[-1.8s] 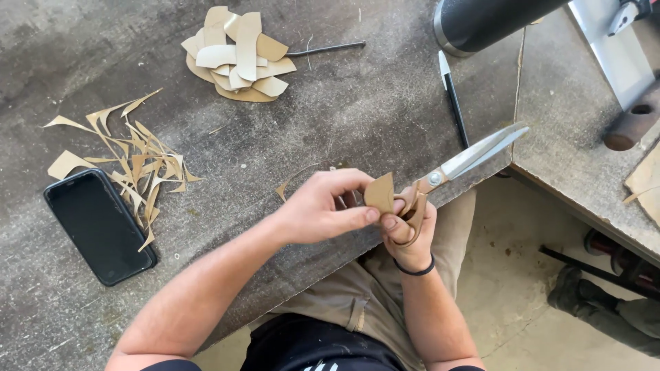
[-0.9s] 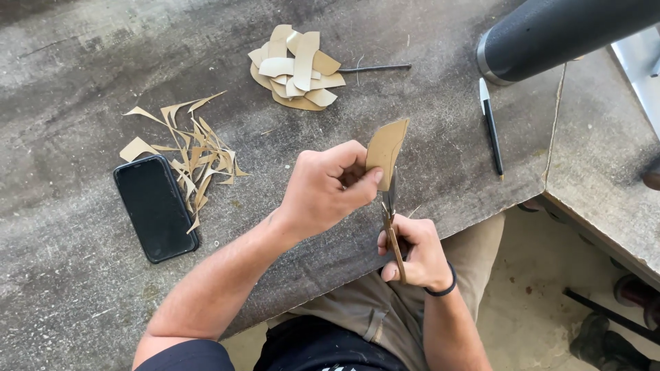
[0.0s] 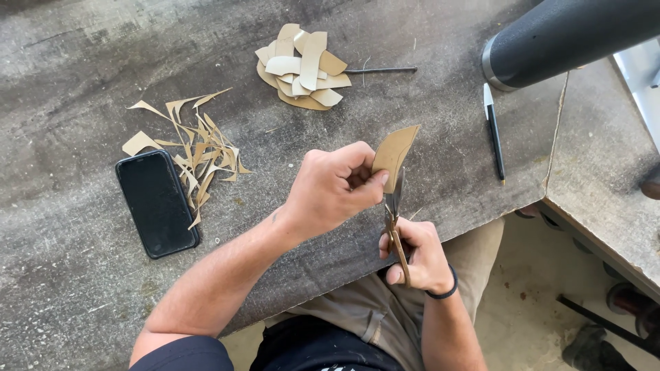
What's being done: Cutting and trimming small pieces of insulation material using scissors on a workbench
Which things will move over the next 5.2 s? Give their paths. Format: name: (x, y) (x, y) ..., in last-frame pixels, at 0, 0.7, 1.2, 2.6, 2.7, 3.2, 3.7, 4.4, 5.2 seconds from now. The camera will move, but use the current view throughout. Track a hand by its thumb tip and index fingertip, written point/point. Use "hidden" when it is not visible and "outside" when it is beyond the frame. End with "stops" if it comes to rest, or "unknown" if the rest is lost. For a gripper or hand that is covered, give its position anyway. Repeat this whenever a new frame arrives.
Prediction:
large gold-handled scissors: (392, 220) (393, 218) (394, 218) (400, 216) (399, 216) (396, 217) (405, 220) stops
curved tan insulation piece: (393, 157) (392, 159) (391, 159) (398, 171) (397, 171) (389, 176) (399, 191) (403, 191) (406, 193)
left hand: (381, 171)/(369, 182) (378, 172)/(369, 186) (376, 173)/(371, 185) (390, 188)/(388, 199) (388, 188)/(388, 198) (387, 179)/(378, 197) (390, 177)/(380, 210) (392, 178)/(391, 209) (392, 178)/(382, 214)
right hand: (388, 284)/(380, 251) (389, 285)/(382, 253) (392, 285)/(384, 256) (396, 277)/(388, 249) (395, 275)/(388, 250) (391, 279)/(388, 256) (416, 286)/(393, 256) (410, 279)/(393, 255) (410, 276)/(394, 251)

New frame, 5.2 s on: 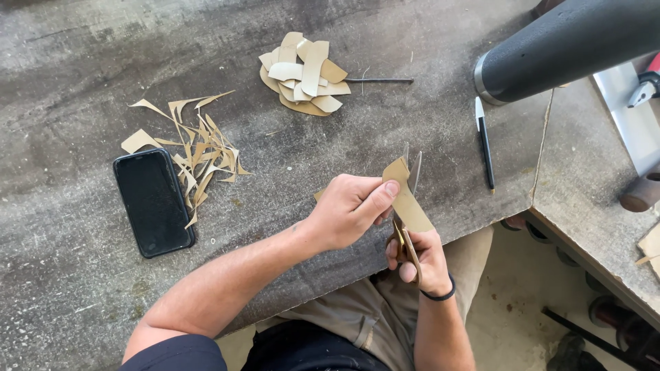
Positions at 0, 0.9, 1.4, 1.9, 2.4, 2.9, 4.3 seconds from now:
curved tan insulation piece: (406, 197) (413, 200) (386, 196) (382, 196) (384, 198) (384, 198) hidden
left hand: (393, 182)/(382, 217) (400, 189)/(390, 228) (387, 176)/(376, 203) (387, 173)/(371, 201) stops
right hand: (407, 279)/(391, 255) (396, 278)/(388, 255) (392, 282)/(388, 260) (391, 280)/(388, 260) (388, 279)/(389, 258) (385, 276)/(387, 257) unknown

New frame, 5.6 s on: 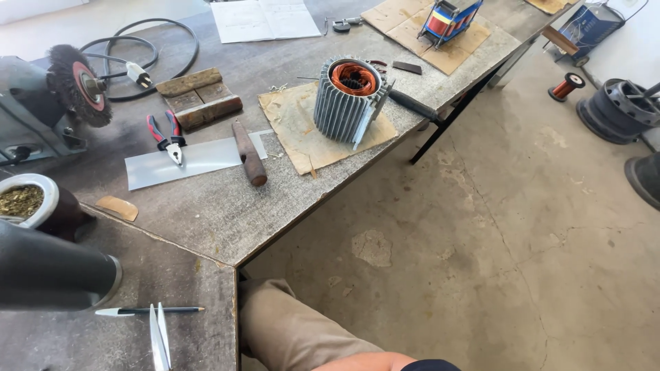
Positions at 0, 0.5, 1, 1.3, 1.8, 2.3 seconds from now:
large gold-handled scissors: hidden hidden outside (184, 347) outside outside

